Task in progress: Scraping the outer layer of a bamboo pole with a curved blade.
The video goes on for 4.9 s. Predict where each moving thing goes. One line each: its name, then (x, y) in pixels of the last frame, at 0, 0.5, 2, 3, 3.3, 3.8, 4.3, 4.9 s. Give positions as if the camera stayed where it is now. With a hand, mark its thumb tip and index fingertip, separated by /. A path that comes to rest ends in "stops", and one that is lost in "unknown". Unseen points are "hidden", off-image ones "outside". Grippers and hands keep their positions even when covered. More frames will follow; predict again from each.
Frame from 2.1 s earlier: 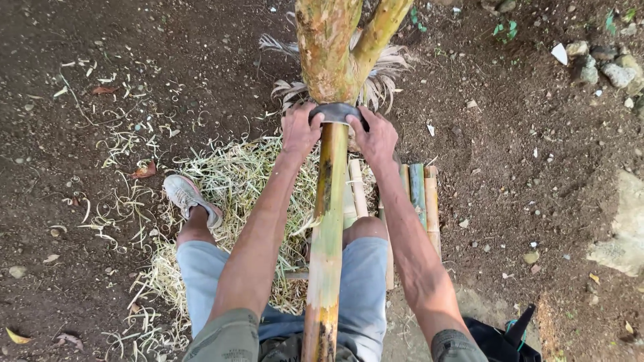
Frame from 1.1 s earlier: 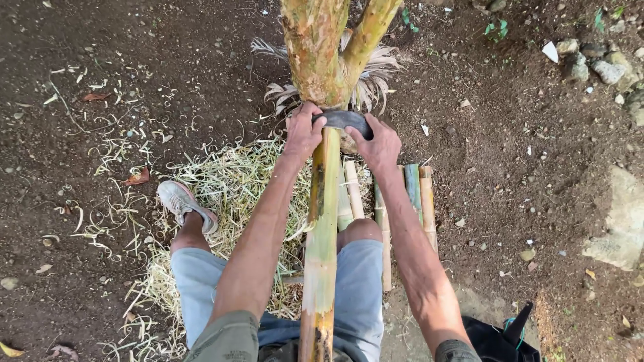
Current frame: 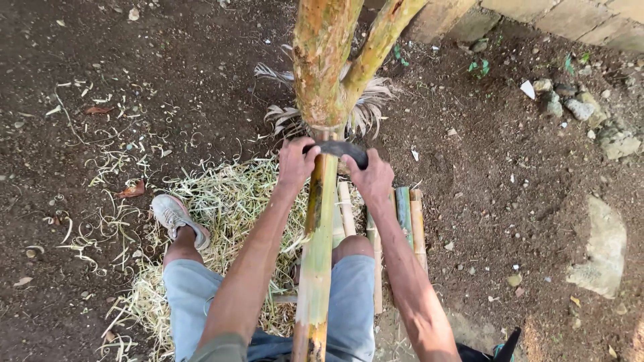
curved blade with handle: (340, 149) (340, 145) (342, 157) (338, 167) (342, 152) (344, 153) (341, 160) (339, 184)
left hand: (316, 149)/(316, 145) (314, 149)/(315, 146) (314, 163)/(312, 164) (313, 177)/(311, 175) (319, 156)/(315, 157) (319, 150)/(315, 155) (313, 163)/(310, 161) (316, 185)/(314, 186)
right hand: (345, 157)/(365, 162) (343, 155)/(367, 156) (347, 161)/(368, 163) (344, 168)/(367, 168) (348, 164)/(365, 169) (350, 161)/(368, 170) (343, 170)/(363, 177) (345, 191)/(369, 197)

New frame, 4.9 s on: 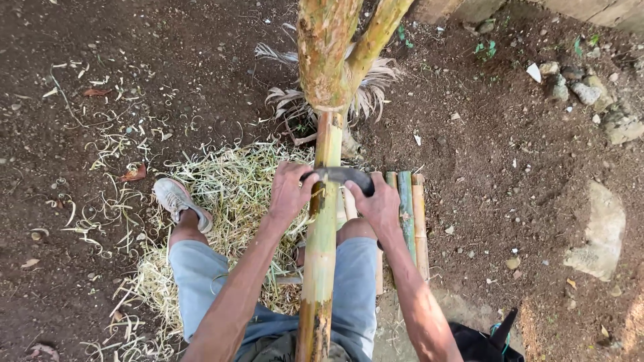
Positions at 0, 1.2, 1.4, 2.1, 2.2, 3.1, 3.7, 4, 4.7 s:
curved blade with handle: (341, 175) (339, 204) (339, 208) (342, 126) (340, 126) (324, 238) (380, 235) (381, 238) (343, 238)
left hand: (317, 175)/(315, 177) (311, 211)/(307, 212) (308, 219)/(303, 218) (318, 131)/(315, 126) (316, 131)/(312, 125) (287, 247)/(286, 249) (335, 236)/(310, 205) (315, 160)/(283, 145) (299, 237)/(302, 228)
right hand: (347, 183)/(371, 189) (346, 212)/(367, 211) (343, 219)/(365, 218) (347, 134)/(371, 138) (346, 135)/(369, 139) (329, 248)/(345, 242) (380, 245)/(381, 261) (381, 246)/(384, 256) (343, 241)/(356, 237)

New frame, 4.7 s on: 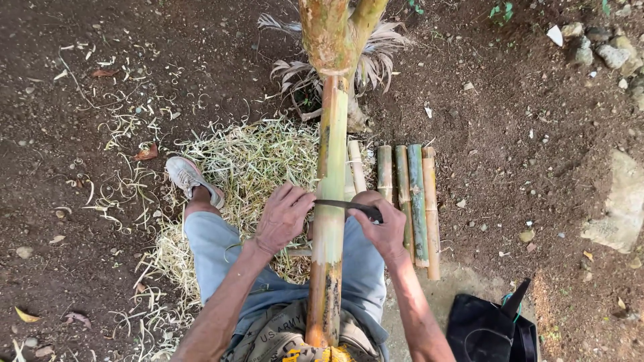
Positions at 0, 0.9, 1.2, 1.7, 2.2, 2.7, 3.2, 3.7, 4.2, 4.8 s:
curved blade with handle: (352, 206) (341, 208) (343, 209) (338, 166) (337, 154) (341, 172) (331, 193) (337, 205) stops
left hand: (309, 205)/(312, 196) (319, 199)/(322, 175) (316, 192)/(324, 175) (312, 148)/(318, 137) (316, 130)/(315, 127) (322, 142)/(320, 137) (304, 169)/(308, 164) (314, 177)/(315, 172) (320, 172)/(319, 162) (317, 169)/(319, 162)
right hand: (352, 208)/(365, 206) (358, 212)/(347, 191) (349, 218)/(356, 195) (355, 155)/(361, 162) (355, 143)/(356, 150) (358, 165)/(356, 164) (348, 181)/(357, 184) (355, 190)/(355, 195) stops

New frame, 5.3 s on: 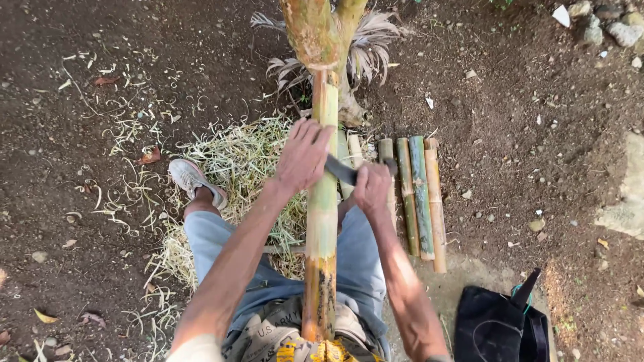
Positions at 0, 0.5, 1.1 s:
curved blade with handle: (342, 171) (417, 201) (405, 208)
left hand: (323, 150)/(325, 135) (324, 215)/(327, 201) (338, 199)/(317, 180)
right hand: (365, 167)/(361, 177) (417, 221)/(408, 231) (393, 216)/(391, 223)

